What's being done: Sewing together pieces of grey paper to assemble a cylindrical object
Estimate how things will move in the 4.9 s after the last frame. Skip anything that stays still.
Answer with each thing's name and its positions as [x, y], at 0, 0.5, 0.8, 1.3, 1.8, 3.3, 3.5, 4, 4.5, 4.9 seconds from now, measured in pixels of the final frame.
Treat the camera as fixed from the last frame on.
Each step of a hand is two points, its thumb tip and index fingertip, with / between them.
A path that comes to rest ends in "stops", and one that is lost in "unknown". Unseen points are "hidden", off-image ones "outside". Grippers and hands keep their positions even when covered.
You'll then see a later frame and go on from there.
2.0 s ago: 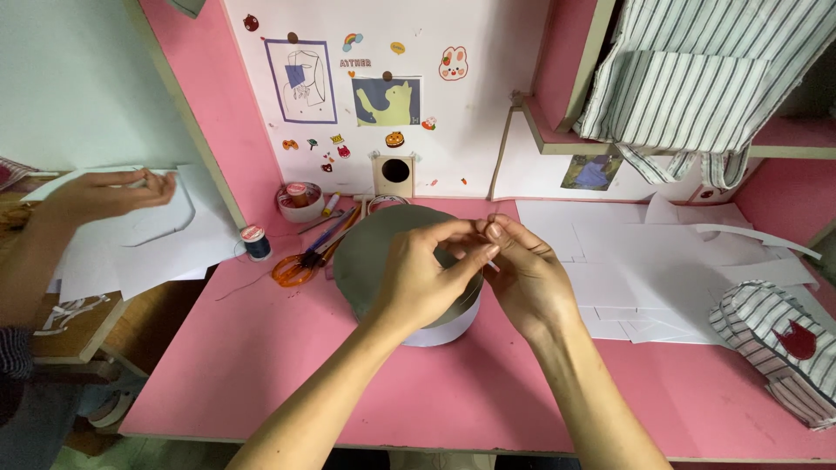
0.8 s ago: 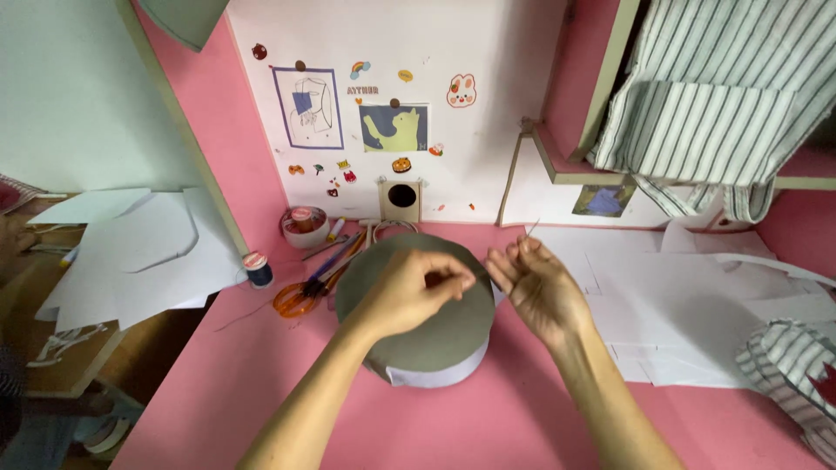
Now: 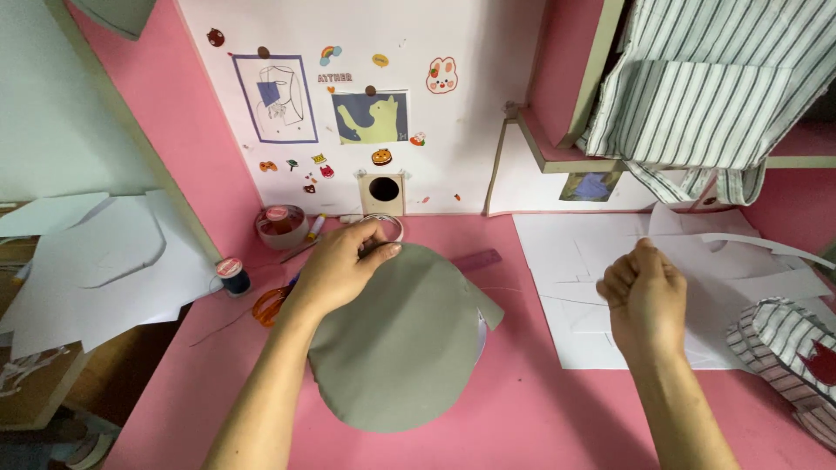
grey paper cylinder: [397, 337] [384, 322] [388, 320] [479, 234] [487, 242] [450, 262] [450, 258] [447, 255] [453, 266] [451, 265]
sewing needle with thread: [647, 235] [595, 254] [602, 262] [622, 224] [575, 226] hidden hidden hidden hidden hidden
left hand: [396, 248]/[385, 252] [358, 236]/[340, 254] [364, 233]/[343, 251] [435, 290]/[426, 288] [442, 281]/[433, 284] [381, 284]/[379, 280] [383, 284]/[380, 277] [385, 289]/[383, 278] [389, 299]/[379, 313] [384, 301]/[375, 316]
right hand: [642, 240]/[641, 272] [598, 265]/[609, 298] [604, 269]/[606, 300] [643, 229]/[622, 223] [606, 220]/[589, 231] [430, 353]/[416, 333] [418, 322]/[397, 315] [406, 276]/[419, 274] [408, 294]/[416, 289] [450, 318]/[454, 313]

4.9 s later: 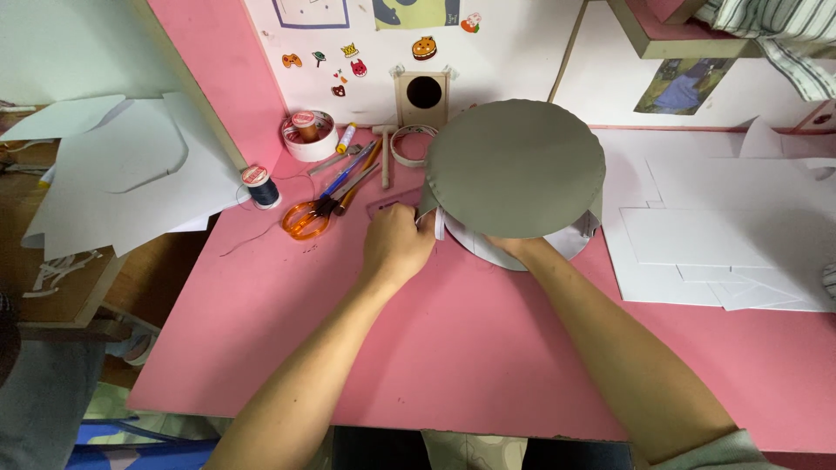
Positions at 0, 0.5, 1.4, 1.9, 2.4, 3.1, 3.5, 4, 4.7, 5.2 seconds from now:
grey paper cylinder: [515, 180] [515, 180] [522, 182] [527, 182] [570, 143] [571, 142] [570, 144] [572, 147] [580, 146] [602, 140]
left hand: [431, 220]/[418, 237] [433, 219]/[421, 240] [455, 228]/[455, 240] [460, 239]/[455, 238] [503, 187]/[501, 189] [499, 133]/[502, 116] [498, 143]/[510, 124] [499, 147]/[511, 128] [502, 156]/[517, 143] [526, 164]/[548, 153]
right hand: [493, 247]/[497, 241] [504, 272]/[504, 264] [458, 210]/[452, 202] [458, 179]/[454, 186] [520, 143]/[527, 142] [556, 137]/[544, 121] [537, 157]/[556, 119] [539, 179]/[542, 207] [553, 171]/[554, 207] [561, 151]/[550, 133]

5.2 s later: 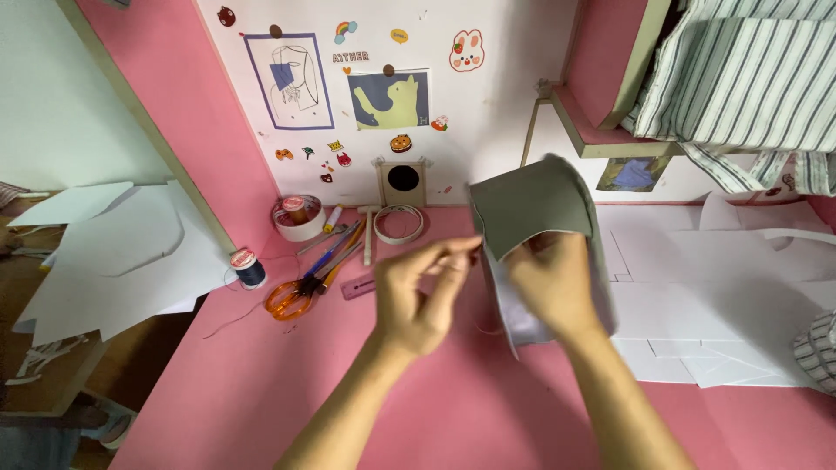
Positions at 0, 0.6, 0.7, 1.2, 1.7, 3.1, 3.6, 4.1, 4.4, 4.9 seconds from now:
grey paper cylinder: [538, 228] [498, 289] [493, 287] [469, 267] [482, 252] [477, 245] [487, 229] [464, 229] [467, 241] [446, 250]
sewing needle with thread: hidden hidden hidden [540, 198] [473, 232] [470, 239] [474, 246] [517, 209] [509, 216] [484, 244]
left hand: [459, 258]/[479, 247] [460, 241]/[460, 239] [450, 232]/[452, 238] [403, 214]/[405, 217] [430, 225]/[433, 228] [433, 231]/[439, 234] [449, 258]/[458, 256] [546, 325]/[546, 256] [471, 251]/[424, 231] [470, 274]/[476, 265]
right hand: [505, 237]/[493, 222] [513, 248]/[508, 242] [511, 246]/[504, 242] [564, 193]/[556, 201] [478, 240]/[473, 239] [484, 243]/[471, 244] [496, 254]/[484, 254] [529, 208]/[524, 211] [512, 216]/[512, 208] [490, 231]/[489, 226]

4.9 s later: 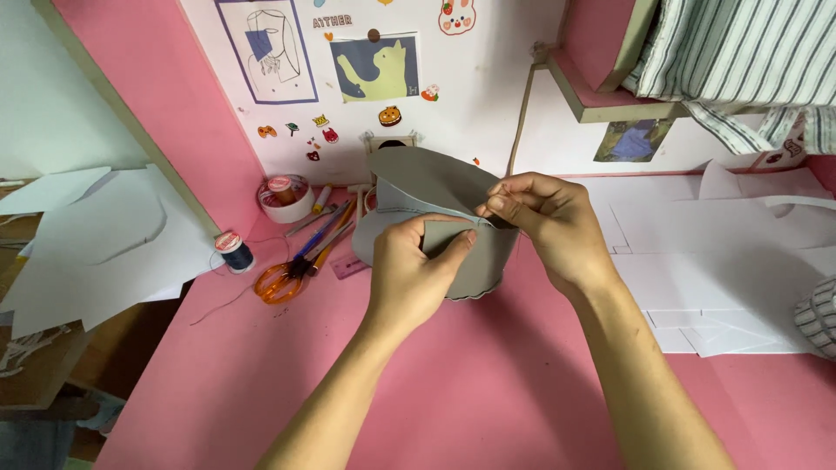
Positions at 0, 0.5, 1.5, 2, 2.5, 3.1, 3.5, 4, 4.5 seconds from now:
sewing needle with thread: [481, 213] [479, 211] [469, 212] [464, 210] [478, 203] hidden hidden hidden hidden
left hand: [467, 244]/[474, 234] [470, 239]/[465, 229] [459, 229]/[460, 224] [462, 222]/[460, 221] [464, 220]/[466, 220] [453, 223]/[453, 224] [460, 215]/[459, 222] [412, 190]/[416, 215] [465, 257]/[468, 230]
right hand: [487, 198]/[486, 193] [482, 200]/[482, 191] [474, 205]/[469, 203] [474, 206]/[467, 206] [488, 189]/[476, 195] [467, 209]/[462, 219] [480, 208]/[471, 215] [481, 204]/[475, 208] [463, 228]/[454, 227]

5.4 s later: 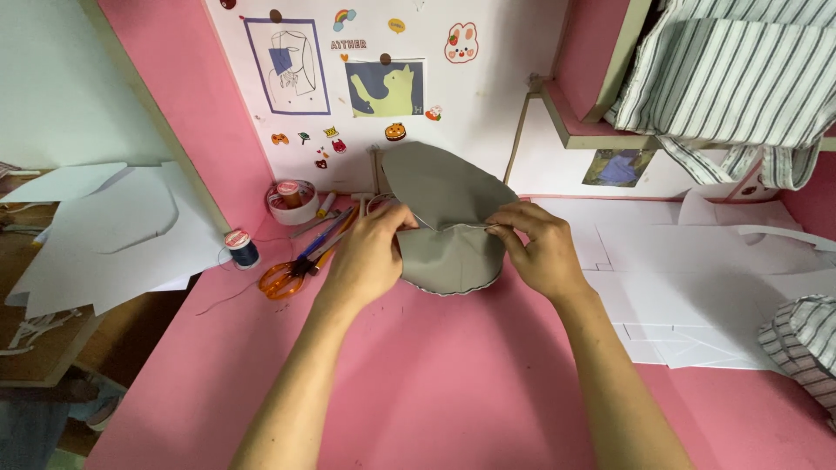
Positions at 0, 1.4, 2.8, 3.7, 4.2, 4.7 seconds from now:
grey paper cylinder: [448, 219] [438, 232] [434, 235] [432, 238] [432, 238] [453, 236]
sewing needle with thread: hidden hidden hidden [369, 288] [362, 316] hidden
left hand: [392, 246]/[416, 228] [312, 248]/[317, 238] [387, 263]/[366, 299] [351, 289]/[381, 246] [357, 249]/[362, 221] [436, 283]/[479, 278]
right hand: [491, 224]/[488, 222] [506, 244]/[491, 232] [459, 246]/[459, 251] [380, 295]/[380, 272] [376, 312]/[367, 321] [365, 361]/[359, 354]

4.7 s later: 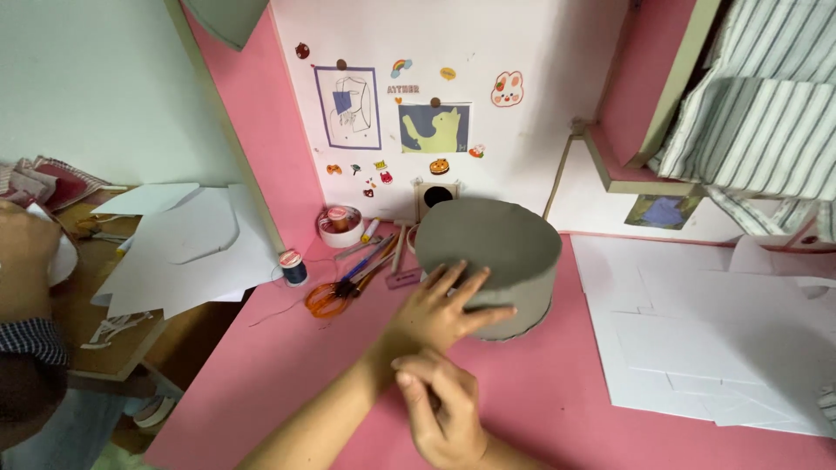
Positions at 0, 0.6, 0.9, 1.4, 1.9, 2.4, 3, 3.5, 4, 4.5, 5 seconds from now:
grey paper cylinder: [490, 265] [509, 279] [508, 262] [505, 263] [494, 282] [492, 283] [497, 283] [511, 265] [481, 256] [474, 262] [472, 262]
left hand: [471, 309]/[514, 307] [427, 271]/[425, 304] [434, 281]/[424, 302] [433, 289]/[427, 303] [431, 297]/[421, 308] [419, 301]/[419, 311] [420, 285]/[425, 300] [441, 283]/[449, 279] [414, 255]/[416, 243] [405, 248]/[410, 236] [405, 250]/[409, 239]
right hand: [404, 376]/[398, 369] [434, 313]/[418, 306] [493, 298]/[473, 292] [464, 272]/[466, 266] [443, 290]/[447, 281] [457, 300]/[456, 294] [443, 278]/[439, 279] [468, 244]/[476, 245] [467, 255]/[465, 241] [474, 271]/[467, 262] [475, 274]/[466, 267]

